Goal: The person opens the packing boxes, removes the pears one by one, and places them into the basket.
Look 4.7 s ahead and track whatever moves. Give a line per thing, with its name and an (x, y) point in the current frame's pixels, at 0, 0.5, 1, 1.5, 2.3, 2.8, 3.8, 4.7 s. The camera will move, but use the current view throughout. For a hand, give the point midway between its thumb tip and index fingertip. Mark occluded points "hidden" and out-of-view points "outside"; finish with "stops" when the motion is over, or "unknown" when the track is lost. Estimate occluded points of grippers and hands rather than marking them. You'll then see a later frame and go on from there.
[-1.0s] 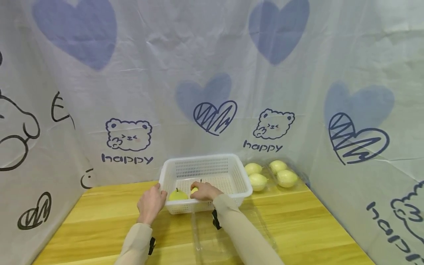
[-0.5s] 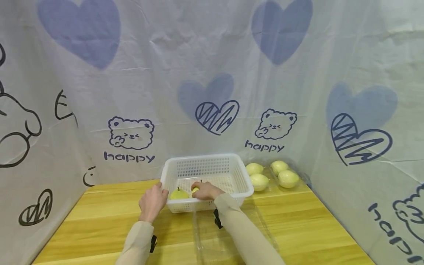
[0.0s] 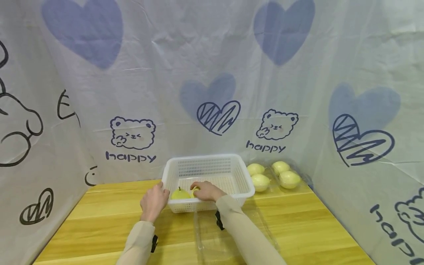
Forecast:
left hand: (165, 183) (165, 184) (165, 184) (165, 184) (165, 183) (167, 186) (192, 207) (196, 225)
right hand: (192, 188) (193, 183) (195, 182) (200, 179) (212, 189) (224, 193) (237, 193) (238, 192)

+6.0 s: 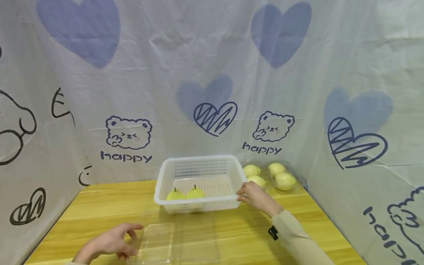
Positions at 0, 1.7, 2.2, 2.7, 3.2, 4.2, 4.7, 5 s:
clear plastic clamshell box: (178, 239) (119, 215) (117, 203) (118, 196) (114, 193) stops
left hand: (142, 234) (83, 219) (84, 203) (89, 194) (85, 192) (114, 189) (141, 189) (154, 190)
right hand: (234, 194) (234, 193) (234, 193) (233, 193) (234, 193) (236, 191) (251, 185) (254, 185)

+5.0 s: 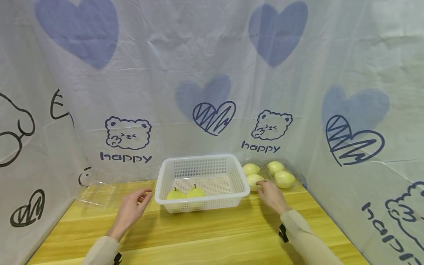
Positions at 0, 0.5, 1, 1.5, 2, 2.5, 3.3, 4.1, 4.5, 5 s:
clear plastic clamshell box: (255, 176) (255, 176) (255, 176) (256, 185) (259, 191) (265, 201) (268, 212) (258, 225) (247, 227) (232, 230)
yellow pear: (255, 182) (255, 182) (254, 182) (255, 193) (260, 199) (268, 209) (274, 220) (260, 235) (248, 238) (232, 240)
yellow pear: (251, 170) (251, 170) (250, 171) (251, 178) (253, 183) (257, 193) (259, 204) (252, 214) (241, 216) (228, 218)
left hand: (154, 189) (163, 193) (163, 189) (163, 188) (163, 189) (163, 189) (165, 192) (163, 188) stops
right hand: (253, 184) (249, 183) (247, 182) (250, 186) (251, 191) (259, 194) (263, 205) (256, 210) (246, 211) (233, 212)

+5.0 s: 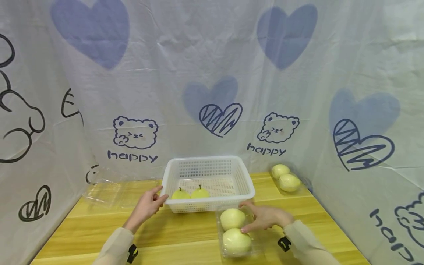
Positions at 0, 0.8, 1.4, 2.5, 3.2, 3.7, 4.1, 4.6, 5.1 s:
clear plastic clamshell box: (237, 232) (216, 234) (211, 234) stops
yellow pear: (237, 242) (214, 244) (209, 244) (205, 244) stops
yellow pear: (233, 219) (213, 221) (208, 222) stops
left hand: (167, 187) (167, 188) (169, 192) (191, 233) (193, 241) (192, 242) (193, 241) (194, 244) (194, 245)
right hand: (237, 214) (218, 215) (210, 220) (194, 239) stops

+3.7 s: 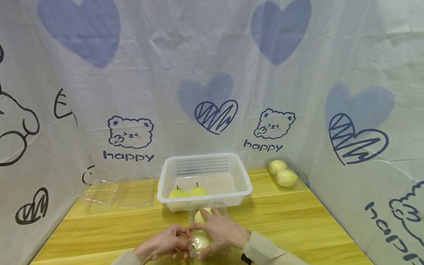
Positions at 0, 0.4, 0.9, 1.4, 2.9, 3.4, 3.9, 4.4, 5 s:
left hand: (190, 240) (190, 240) (192, 242) (191, 243) (188, 211) (191, 209) (190, 208) stops

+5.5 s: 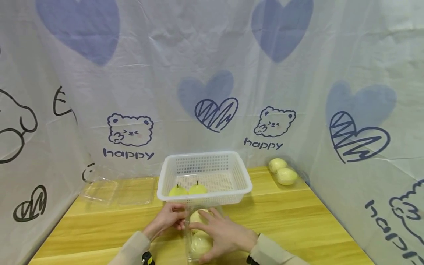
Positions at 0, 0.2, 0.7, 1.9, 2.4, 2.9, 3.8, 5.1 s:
clear plastic clamshell box: (205, 233) (205, 233) (206, 232) (222, 232) (225, 230) stops
yellow pear: (201, 245) (201, 245) (201, 245) (201, 245) (201, 245) (201, 245) (207, 240) (209, 239)
left hand: (190, 206) (189, 206) (189, 206) (190, 205) (191, 203) (193, 203) (207, 230) (217, 230)
right hand: (193, 237) (194, 236) (204, 226) (251, 211) (250, 214) (249, 197) (233, 189) (232, 190)

